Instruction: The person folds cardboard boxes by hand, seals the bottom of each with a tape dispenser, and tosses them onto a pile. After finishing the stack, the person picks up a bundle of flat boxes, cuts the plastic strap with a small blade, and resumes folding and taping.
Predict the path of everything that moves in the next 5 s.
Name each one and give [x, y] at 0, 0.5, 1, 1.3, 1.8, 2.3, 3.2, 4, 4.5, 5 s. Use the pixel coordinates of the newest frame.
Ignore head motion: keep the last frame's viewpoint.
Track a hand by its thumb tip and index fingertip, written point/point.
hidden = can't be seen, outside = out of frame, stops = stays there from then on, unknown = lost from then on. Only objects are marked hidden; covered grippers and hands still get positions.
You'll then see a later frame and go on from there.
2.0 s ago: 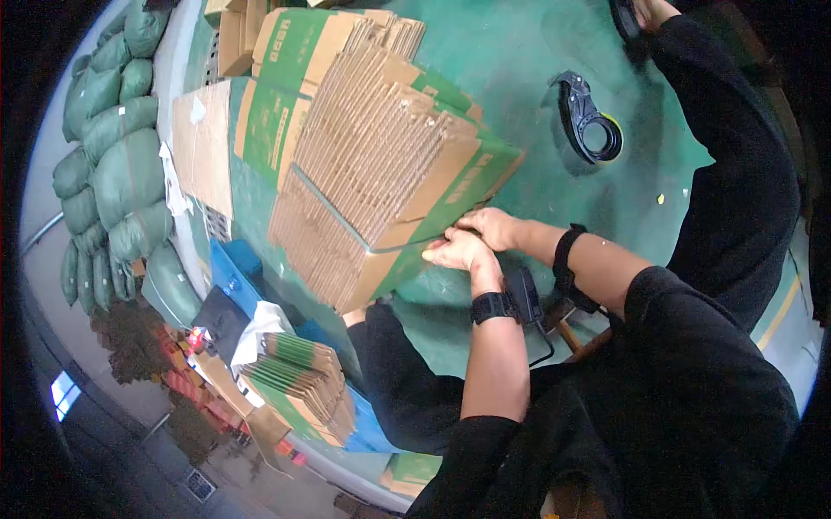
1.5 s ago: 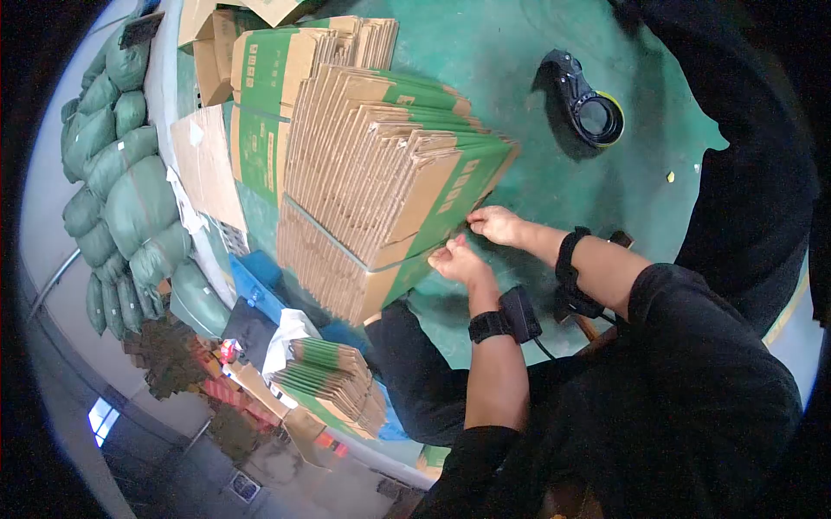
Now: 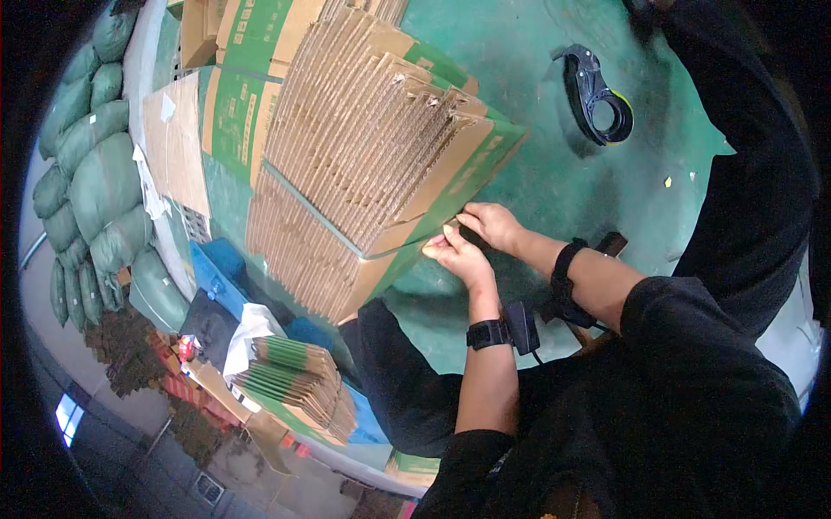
dark plastic strap: [364, 257] [358, 256] [348, 229] [151, 260] hidden hidden hidden hidden hidden hidden
dark plastic strap: hidden hidden hidden hidden hidden [801, 365] [801, 365] [783, 275] [785, 392] hidden
bundle of flat cardboard boxes: [370, 169] [370, 169] [370, 169] [360, 164] [358, 169] [595, 369] [485, 207] [394, 172] [370, 159] [354, 159]
left hand: [445, 228]/[440, 235] [444, 226]/[441, 235] [446, 243]/[440, 238] [113, 333]/[110, 301] unknown
right hand: [459, 219]/[464, 216] [478, 221]/[483, 220] [459, 226]/[449, 219] [435, 225]/[427, 207] [401, 256]/[394, 223] unknown

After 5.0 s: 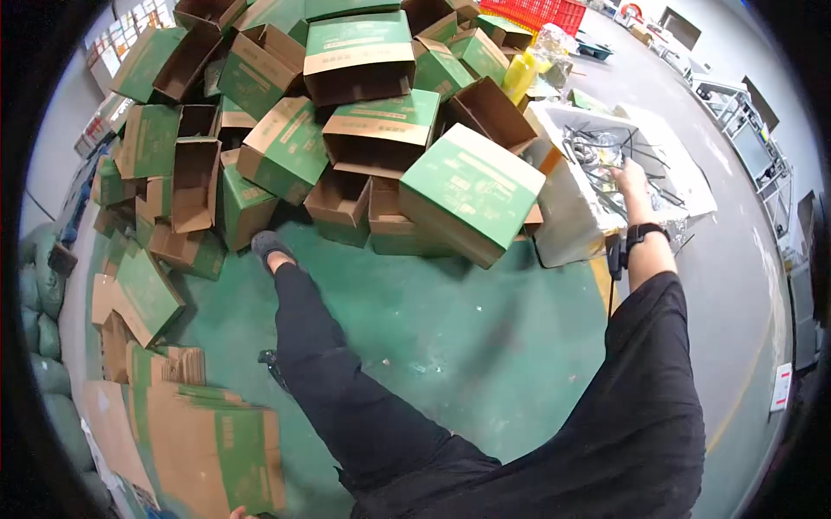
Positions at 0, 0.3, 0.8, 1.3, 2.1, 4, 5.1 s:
black tape dispenser with yellow tape: [271, 365] [271, 365] [271, 365] [279, 363] [238, 440] [281, 498] outside
green and brown cardboard box: hidden hidden [197, 467] [170, 482] [225, 518] [233, 516] outside
left hand: [250, 517]/[245, 507] [234, 500]/[233, 492] [215, 481]/[189, 474] [232, 491]/[220, 486] outside [267, 507]/[257, 513] [307, 511]/[287, 506]
right hand: [614, 167]/[622, 160] [549, 227]/[546, 213] [240, 382]/[249, 373] [281, 385]/[288, 372] [268, 468]/[265, 445] [280, 497]/[270, 495] outside

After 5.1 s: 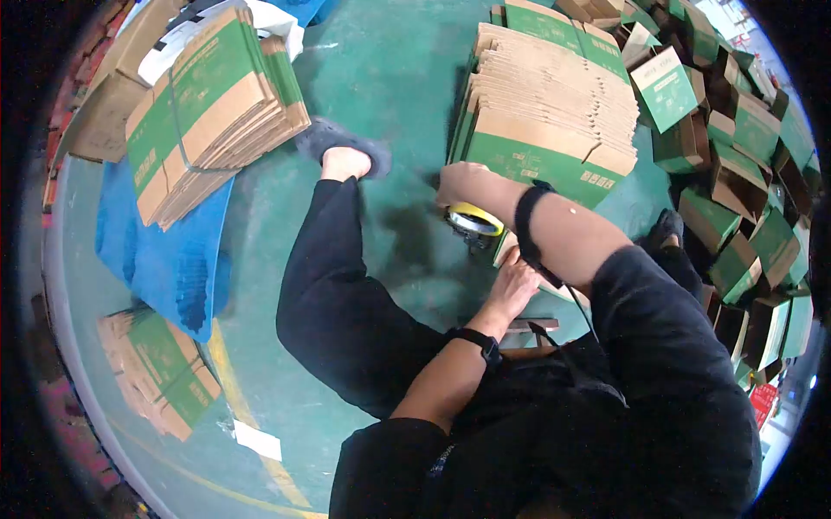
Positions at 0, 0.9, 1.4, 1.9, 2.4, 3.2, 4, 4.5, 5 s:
black tape dispenser with yellow tape: [474, 223] [632, 294] [655, 323] [767, 328] [720, 213] [635, 218] [591, 240] [592, 178] [567, 245]
green and brown cardboard box: [526, 259] [624, 253] [698, 291] hidden hidden hidden hidden hidden hidden
green and brown cardboard box: hidden hidden hidden hidden [594, 188] [579, 234] [547, 276] [555, 250] [542, 239]
left hand: [535, 289]/[546, 267] [547, 210]/[517, 201] [663, 217]/[626, 205] [623, 106]/[613, 65] [556, 177]/[577, 152] [526, 187]/[515, 172] [482, 233]/[473, 221] [565, 282]/[535, 240] [519, 209]/[505, 186]
right hand: [442, 200]/[449, 190] [638, 306]/[632, 293] [670, 284]/[651, 288] [767, 362]/[770, 344] [713, 226]/[700, 210] [625, 260]/[625, 242] [600, 254]/[601, 238] [586, 224]/[595, 205] [563, 238]/[559, 223]

